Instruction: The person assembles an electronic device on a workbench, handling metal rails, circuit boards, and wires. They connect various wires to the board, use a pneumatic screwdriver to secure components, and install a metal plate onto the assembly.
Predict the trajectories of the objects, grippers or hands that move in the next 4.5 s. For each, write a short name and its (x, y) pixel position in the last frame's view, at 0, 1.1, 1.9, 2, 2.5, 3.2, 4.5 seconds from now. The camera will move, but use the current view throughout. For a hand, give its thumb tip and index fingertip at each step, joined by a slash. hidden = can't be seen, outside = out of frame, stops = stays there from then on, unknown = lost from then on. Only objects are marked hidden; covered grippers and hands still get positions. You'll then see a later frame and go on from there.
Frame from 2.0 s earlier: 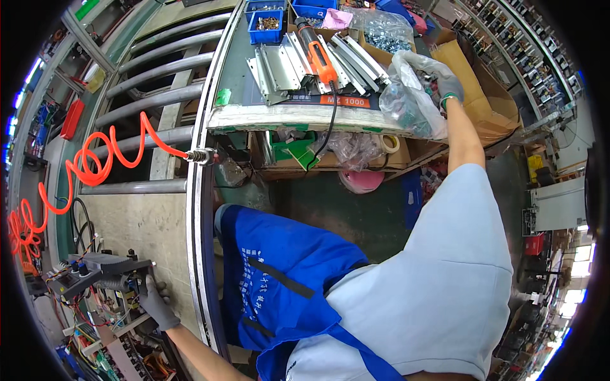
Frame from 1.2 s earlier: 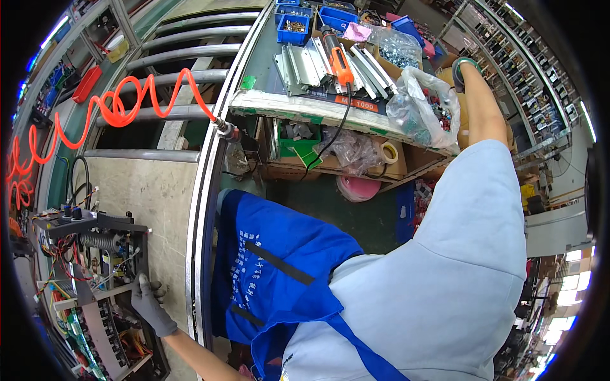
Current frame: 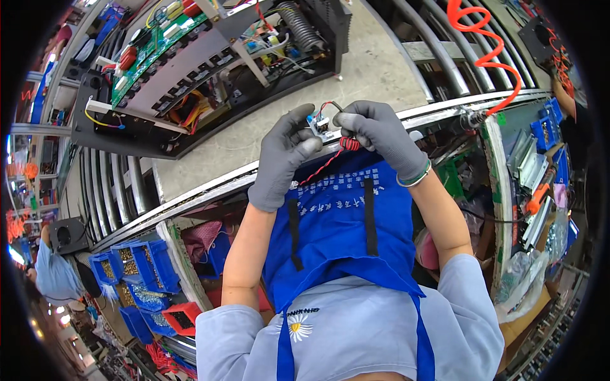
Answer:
small green circuit board with red and black lead: (322, 125) (312, 116) (303, 80) (305, 81) (305, 77) (301, 77) (320, 82)
white cable with connector: (297, 65) (297, 65) (297, 65) (297, 65) (277, 53) (278, 52) (251, 61)
left hand: (324, 140)/(311, 106) (308, 114)/(317, 96) (306, 88)/(299, 75) (308, 88)/(297, 74) (310, 87)/(297, 79) (309, 85)/(297, 76) (285, 71)/(294, 73)
right hand: (343, 116)/(342, 125) (319, 124)/(325, 135) (318, 70)/(318, 78) (316, 70)/(318, 78) (313, 68)/(315, 73) (312, 72)/(311, 76) (341, 78)/(324, 92)

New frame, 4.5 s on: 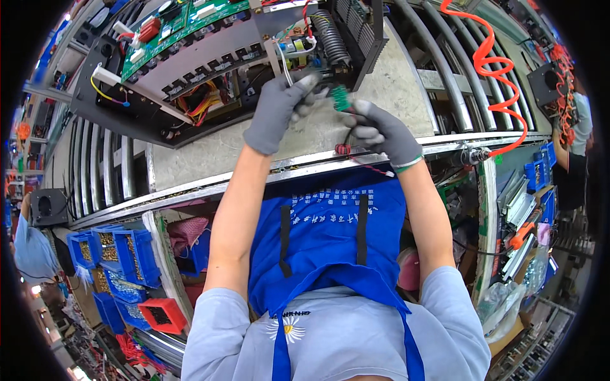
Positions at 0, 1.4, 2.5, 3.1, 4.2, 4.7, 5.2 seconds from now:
small green circuit board with red and black lead: (340, 98) (318, 113) (360, 103) stops
white cable with connector: (285, 65) (296, 74) (338, 62) (336, 60) (335, 64) (315, 68) (306, 76)
left hand: (310, 81)/(316, 84) (315, 95)/(318, 114) (320, 97)/(315, 97) (319, 96)/(312, 96) (318, 96)/(309, 95) (305, 96)/(296, 96) (284, 83)/(277, 55)
right hand: (362, 99)/(343, 109) (328, 115)/(321, 94) (323, 66)/(323, 62) (327, 67)/(329, 65) (316, 73)/(313, 71) (318, 77)/(321, 76) (338, 128)/(333, 116)

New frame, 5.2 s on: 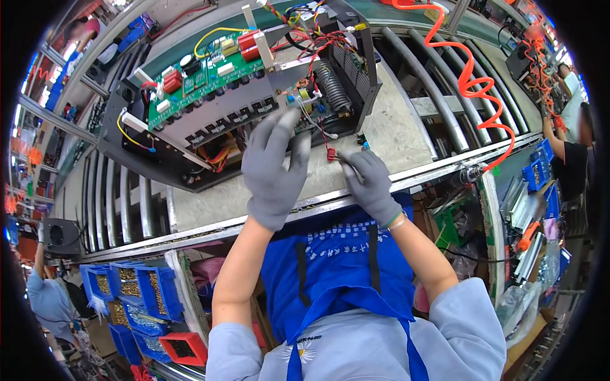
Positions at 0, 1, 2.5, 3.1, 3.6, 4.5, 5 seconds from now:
twisted multicolored wire harness: (274, 11) hidden (314, 134) (292, 131) (372, 128) (377, 149) (359, 136)
left hand: (299, 132)/(293, 109) (241, 11)/outside (311, 45)/(324, 32) (350, 43)/(339, 53) (343, 32)/(351, 54) (315, 191)/(325, 196) (305, 201)/(299, 195)
right hand: (347, 167)/(341, 156) (382, 197)/(381, 187) (328, 206)/(317, 199) (303, 209)/(297, 207) (384, 205)/(386, 200) (345, 183)/(340, 176) (313, 198)/(311, 192)

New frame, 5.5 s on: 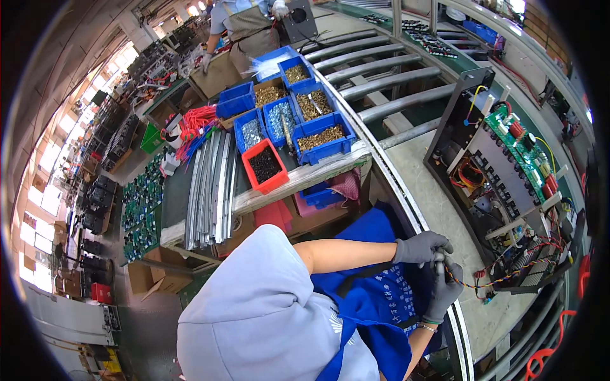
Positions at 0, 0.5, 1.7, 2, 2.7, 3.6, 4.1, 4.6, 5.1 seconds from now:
twisted multicolored wire harness: (496, 282) (496, 280) (511, 280) (521, 288) (530, 302) (505, 250) (510, 243) (504, 234) (508, 246)
left hand: (440, 258)/(449, 252) (443, 255)/(450, 251) (438, 263)/(447, 253) (451, 273)/(460, 263) (467, 278)/(480, 279) (503, 252)/(505, 244) (505, 253)/(506, 246) (502, 246)/(504, 237) (502, 250)/(504, 241)
right hand: (441, 266)/(445, 259) (442, 266)/(446, 260) (437, 275)/(443, 274) (454, 283)/(460, 281) (479, 290)/(483, 288) (469, 311)/(477, 308) (469, 310)/(478, 308) (473, 304)/(481, 301) (483, 256)/(487, 260)

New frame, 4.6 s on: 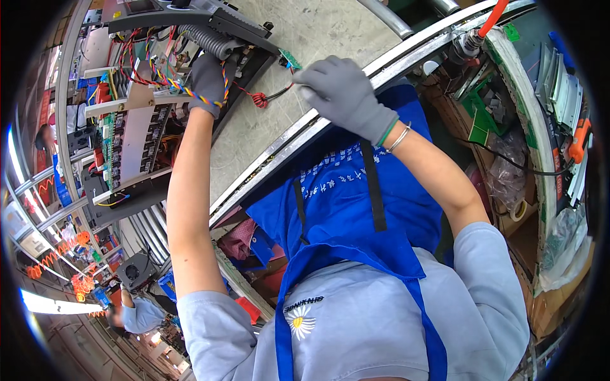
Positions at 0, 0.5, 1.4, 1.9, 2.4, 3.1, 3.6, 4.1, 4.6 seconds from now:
small green circuit board with red and black lead: (289, 61) (289, 61) (289, 61) (289, 61) (289, 61) (288, 61) (280, 71) (262, 95) hidden
twisted multicolored wire harness: (195, 95) (196, 93) (195, 93) (192, 93) (205, 88) (197, 82) stops
left hand: (233, 57)/(225, 56) (236, 56)/(228, 56) (235, 59)/(234, 51) (230, 65)/(237, 52) (240, 78)/(243, 58) (250, 90)/(233, 74) (271, 97)/(263, 82) (232, 85)/(224, 78) (240, 97)/(230, 88)
right hand: (301, 93)/(294, 79) (243, 93)/(255, 74) (247, 93)/(257, 83) (246, 94)/(254, 86) (241, 97)/(247, 88) (281, 72)/(295, 51) (273, 64)/(278, 63) (269, 103)/(264, 78) (187, 119)/(181, 113)

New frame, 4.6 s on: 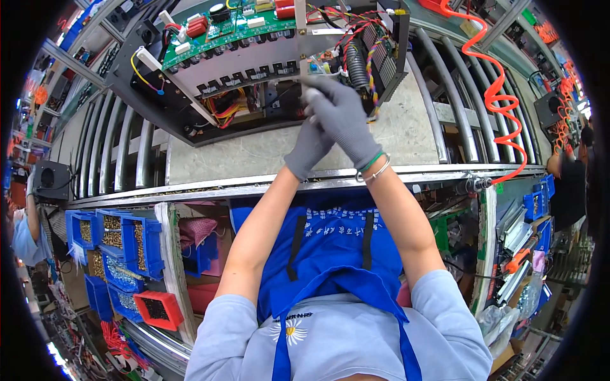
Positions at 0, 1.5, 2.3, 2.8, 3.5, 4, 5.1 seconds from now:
yellow-green ground wire: hidden (334, 108) (337, 97) (307, 112) (313, 114) (317, 112) (325, 108)
left hand: (335, 119)/(331, 106) (211, 246)/(202, 239) (148, 245)/(147, 254) (158, 213)/(156, 204) (305, 166)/(300, 153) (311, 162)/(307, 145) (329, 149)/(329, 136)
right hand: (317, 96)/(309, 87) (337, 133)/(328, 132) (353, 110)/(345, 106) (322, 139)/(315, 140) (315, 149)/(312, 146) (320, 146)/(320, 141) (336, 133)/(335, 127)

